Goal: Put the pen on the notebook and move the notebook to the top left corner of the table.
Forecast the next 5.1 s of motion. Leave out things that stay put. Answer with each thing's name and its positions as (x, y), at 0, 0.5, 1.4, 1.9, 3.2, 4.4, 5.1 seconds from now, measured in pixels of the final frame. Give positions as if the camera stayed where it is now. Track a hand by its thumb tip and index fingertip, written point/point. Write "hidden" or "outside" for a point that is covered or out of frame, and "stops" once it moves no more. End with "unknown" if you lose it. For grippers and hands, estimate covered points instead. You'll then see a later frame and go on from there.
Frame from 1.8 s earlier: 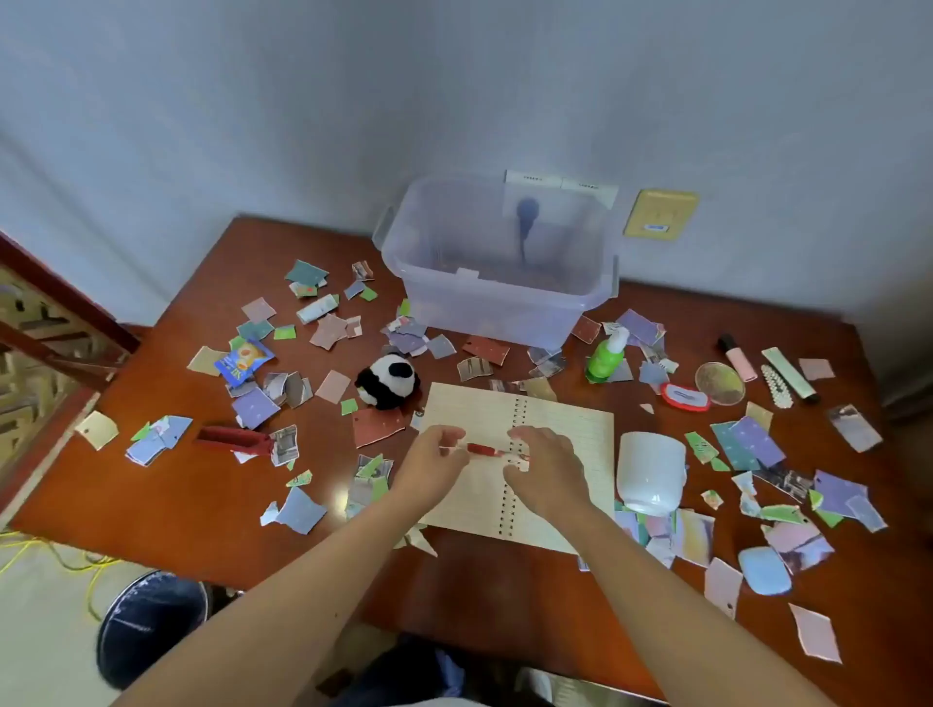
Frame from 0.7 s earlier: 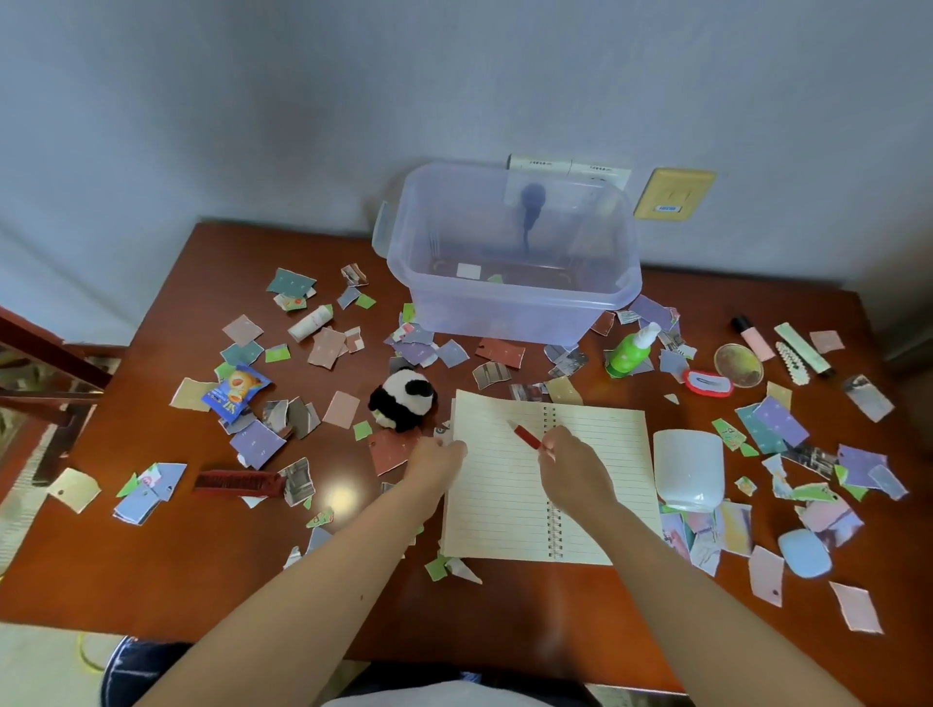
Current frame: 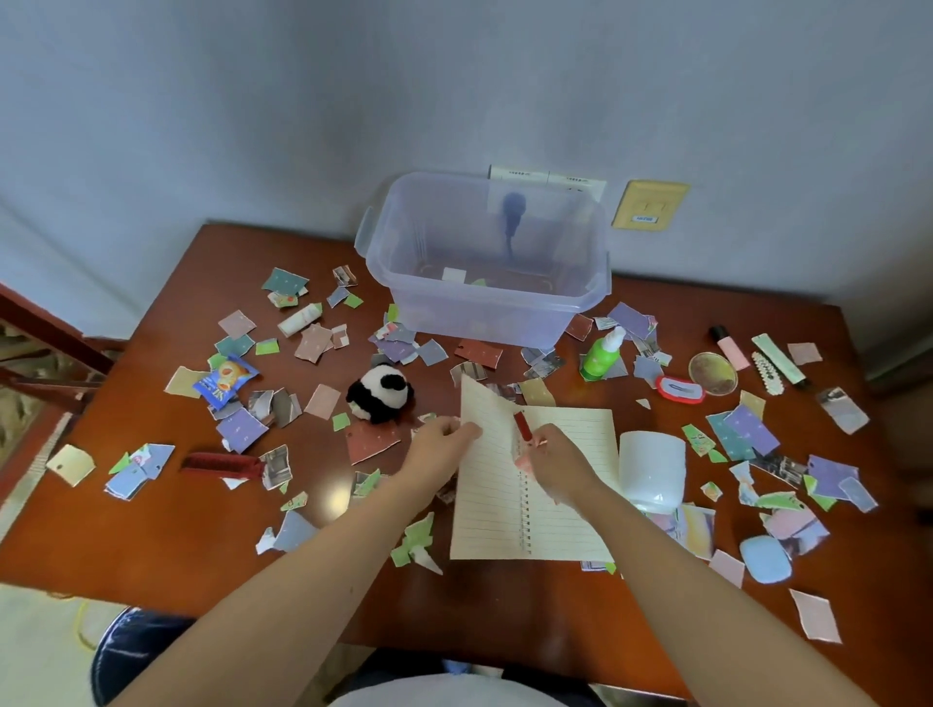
red-capped pen: (529, 442) (620, 429) (610, 437) (593, 411) (274, 264) (267, 272) (299, 286)
spiral notebook: (528, 478) (574, 475) (569, 482) (544, 439) (189, 286) (212, 264) (237, 274)
left hand: (480, 424)/(467, 443) (552, 451)/(551, 451) (523, 419)/(502, 448) (498, 379)/(488, 397) (159, 277)/(155, 271) (175, 263)/(172, 245) (202, 268)/(186, 252)
right hand: (532, 446)/(527, 448) (599, 430)/(606, 446) (620, 457)/(600, 443) (591, 419)/(596, 403) (242, 270)/(241, 282) (240, 263)/(246, 270) (270, 277)/(283, 279)

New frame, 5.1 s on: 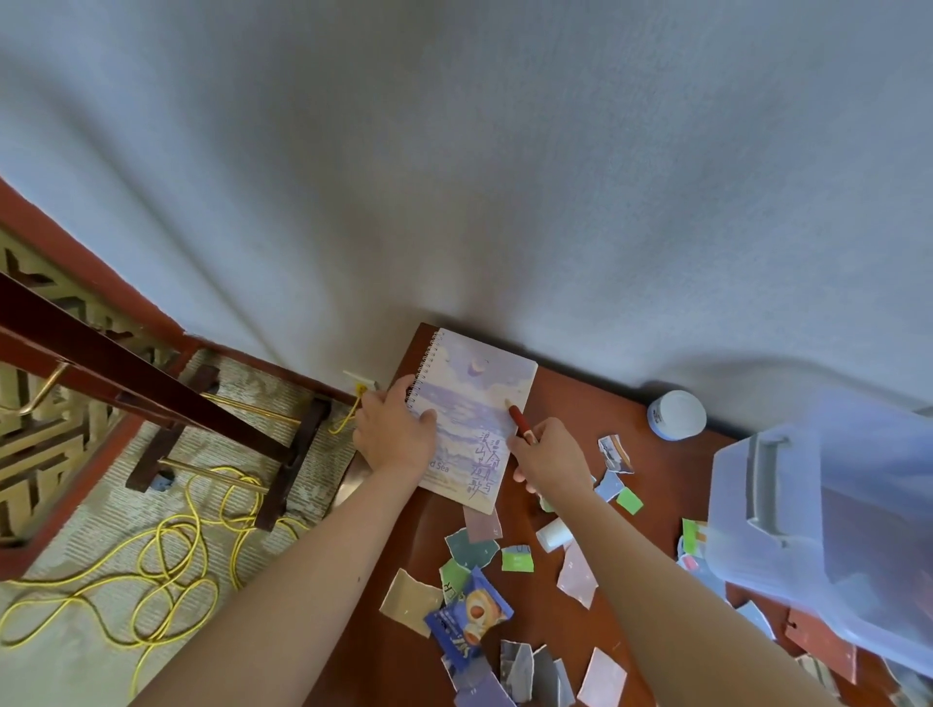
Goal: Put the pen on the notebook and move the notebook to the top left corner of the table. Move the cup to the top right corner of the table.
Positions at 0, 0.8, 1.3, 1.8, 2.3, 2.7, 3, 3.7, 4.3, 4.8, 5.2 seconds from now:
red-capped pen: (526, 433) (481, 390) (444, 389) (440, 391) (438, 401) (438, 401) (438, 401) (438, 401) hidden hidden hidden
spiral notebook: (466, 417) (452, 409) (447, 402) (447, 402) (447, 402) (447, 402) (447, 402) (447, 402) (447, 402) hidden hidden
left hand: (427, 406)/(406, 373) (411, 390)/(393, 363) (435, 394)/(448, 374) (439, 401)/(445, 389) (565, 519)/(564, 490) outside/(781, 686) outside outside outside outside outside
right hand: (511, 432)/(524, 436) (487, 391)/(482, 394) (460, 405)/(460, 390) (491, 419)/(484, 406) (633, 553)/(627, 521) outside outside outside outside outside outside

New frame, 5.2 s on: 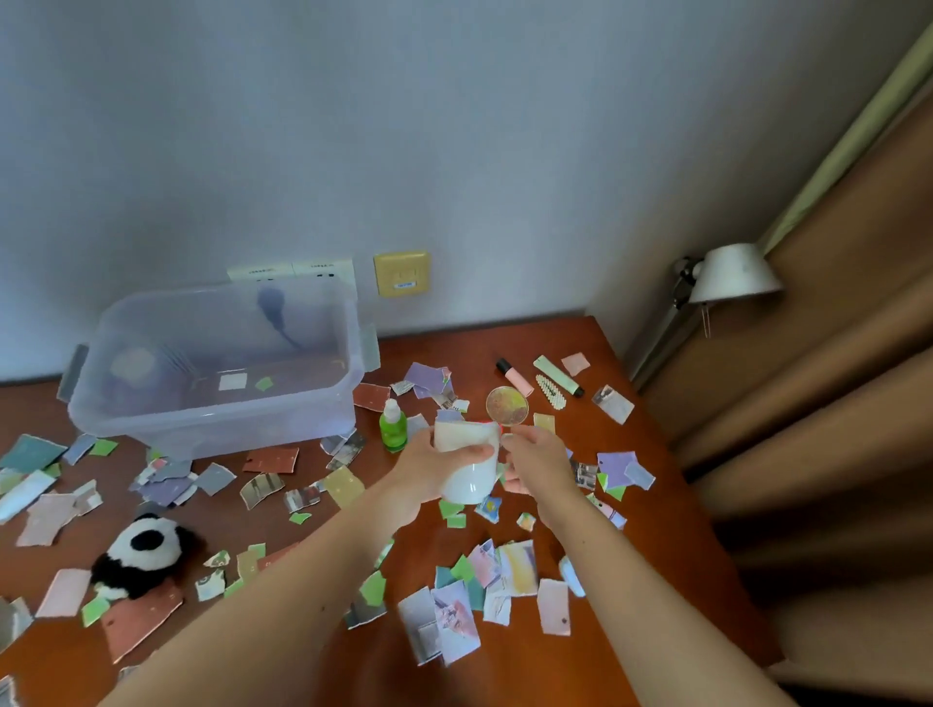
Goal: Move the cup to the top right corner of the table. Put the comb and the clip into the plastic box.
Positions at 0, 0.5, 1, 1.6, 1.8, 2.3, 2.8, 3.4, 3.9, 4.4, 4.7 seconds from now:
white cup: (466, 461) (554, 386) (591, 317) (582, 301) (583, 310) stops
left hand: (487, 454)/(470, 441) (584, 378)/(526, 359) (611, 326)/(580, 304) (578, 306)/(571, 298) (577, 308)/(572, 307) (577, 306)/(570, 306) (561, 316)/(572, 319) (547, 362)/(561, 358) (555, 378)/(547, 361) (551, 397)/(555, 374) (559, 391)/(556, 383)
right hand: (510, 437)/(501, 433) (586, 363)/(573, 371) (623, 304)/(613, 306) (608, 296)/(601, 295) (608, 304)/(601, 303) (604, 307)/(596, 305) (618, 325)/(615, 323) (595, 370)/(588, 361) (568, 376)/(566, 364) (563, 380)/(560, 369) (569, 372)/(573, 377)

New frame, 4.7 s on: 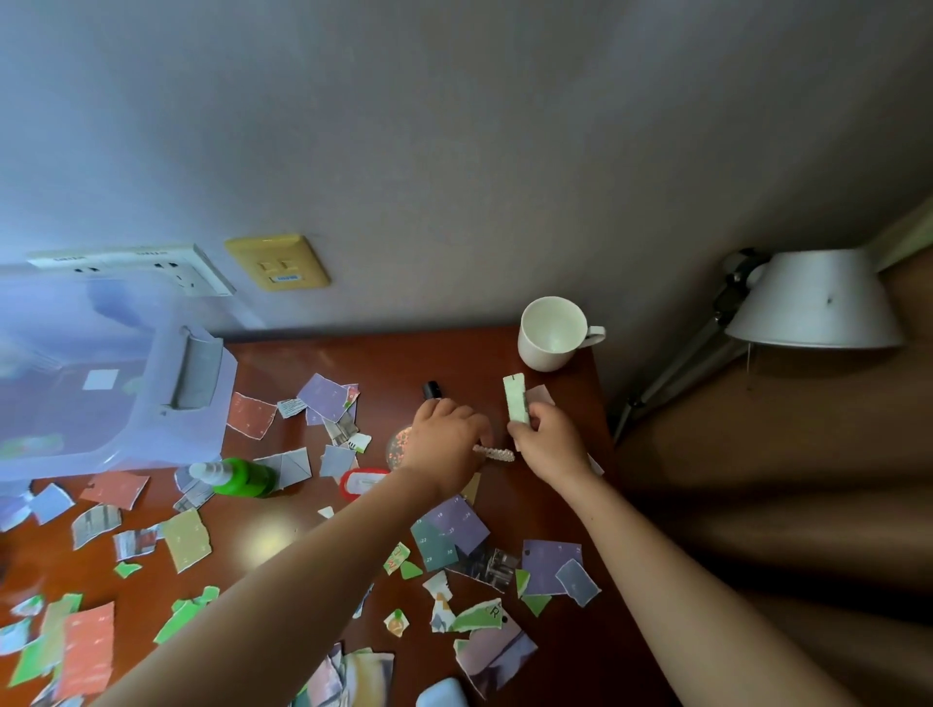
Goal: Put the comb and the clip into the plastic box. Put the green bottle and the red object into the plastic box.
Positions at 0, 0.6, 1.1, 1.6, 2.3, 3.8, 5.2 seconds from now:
pale green tube: (518, 405) (415, 444) (100, 449) outside (172, 364) (172, 400) (172, 400)
pearl hair clip: (493, 453) (359, 432) (73, 419) outside (169, 370) (172, 381) (172, 381)
green spray bottle: (238, 477) (238, 477) (238, 477) (238, 477) (238, 477) (238, 477) (274, 473)
left hand: (487, 448)/(490, 433) (343, 468)/(351, 448) (30, 453)/(54, 439) outside (110, 330)/(163, 357) (115, 533)/(134, 517) (278, 453)/(286, 437)
right hand: (510, 420)/(513, 429) (410, 455)/(401, 459) (114, 458)/(99, 463) (15, 400)/outside (171, 327)/(166, 355) (184, 528)/(151, 520) (307, 476)/(289, 451)

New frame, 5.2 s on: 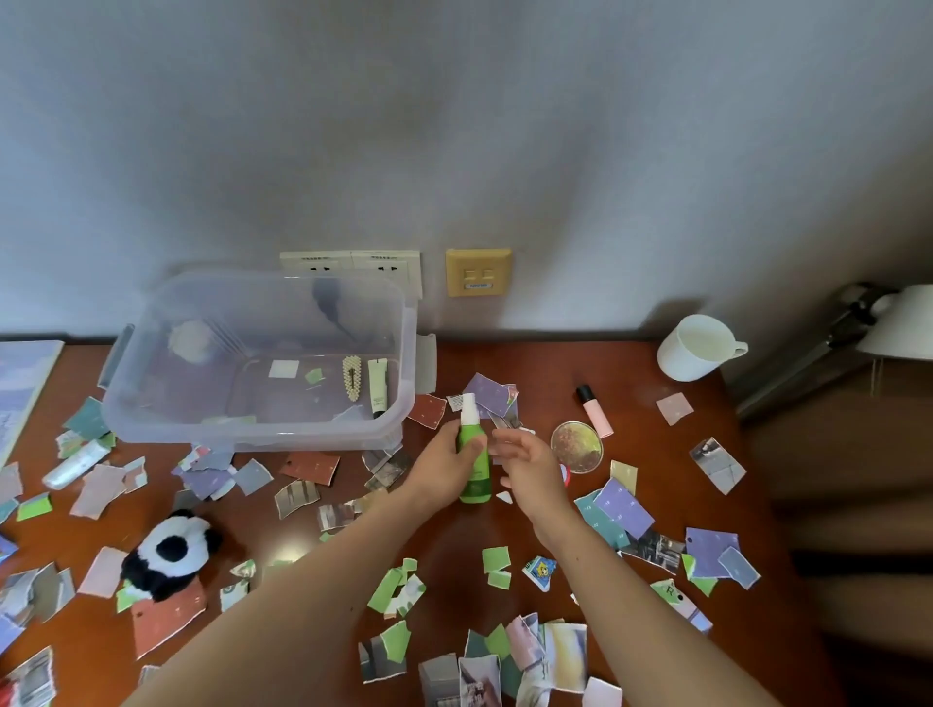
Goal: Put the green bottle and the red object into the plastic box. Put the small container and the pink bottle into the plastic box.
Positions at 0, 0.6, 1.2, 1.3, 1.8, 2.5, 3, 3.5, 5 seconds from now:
green spray bottle: (472, 455) (486, 469) (480, 465) (477, 462) (386, 432) (296, 367) (322, 388) stops
red oval case with white label: (563, 474) (532, 480) (530, 464) (527, 458) (458, 408) (348, 356) (341, 374) (351, 377) (351, 377)
left hand: (480, 436)/(474, 425) (494, 440)/(494, 452) (487, 437)/(487, 446) (481, 429)/(489, 449) (385, 392)/(402, 412) (300, 352)/(308, 356) (324, 382)/(334, 385) (309, 351)/(319, 338) (577, 462)/(578, 453)
right hand: (506, 458)/(491, 435) (535, 484)/(527, 452) (527, 453)/(516, 451) (527, 443)/(513, 440) (452, 401)/(435, 402) (334, 342)/(334, 347) (338, 333)/(319, 366) (344, 324)/(329, 340) (628, 460)/(624, 446)

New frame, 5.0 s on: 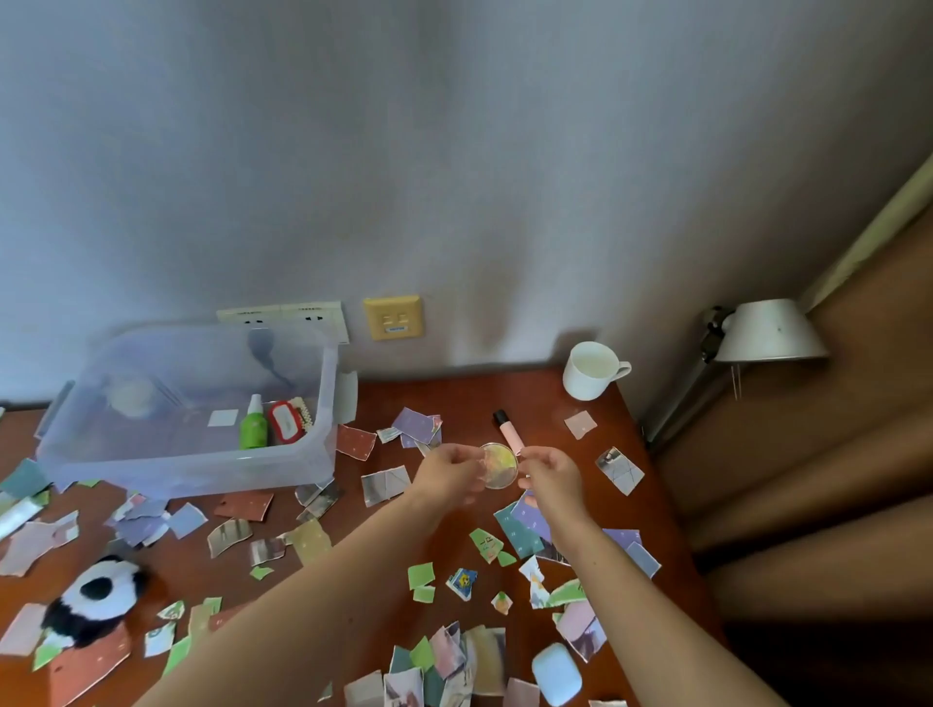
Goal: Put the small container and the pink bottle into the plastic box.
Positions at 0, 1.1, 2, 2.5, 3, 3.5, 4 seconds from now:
small round clear container: (497, 465) (495, 463) (428, 431) (240, 424) (142, 402) (195, 419) (189, 407)
pink bottle with black cap: (510, 433) (509, 428) (480, 420) (304, 403) (214, 401) (222, 422) (223, 419)
left hand: (479, 467)/(481, 460) (504, 474)/(482, 436) (432, 434)/(417, 423) (240, 426)/(224, 416) (130, 415)/(129, 399) (182, 423)/(186, 413) (207, 407)/(194, 402)
right hand: (526, 463)/(523, 452) (504, 433)/(510, 415) (465, 424)/(462, 431) (290, 408)/(285, 423) (202, 395)/(195, 397) (218, 441)/(225, 420) (222, 421)/(226, 416)

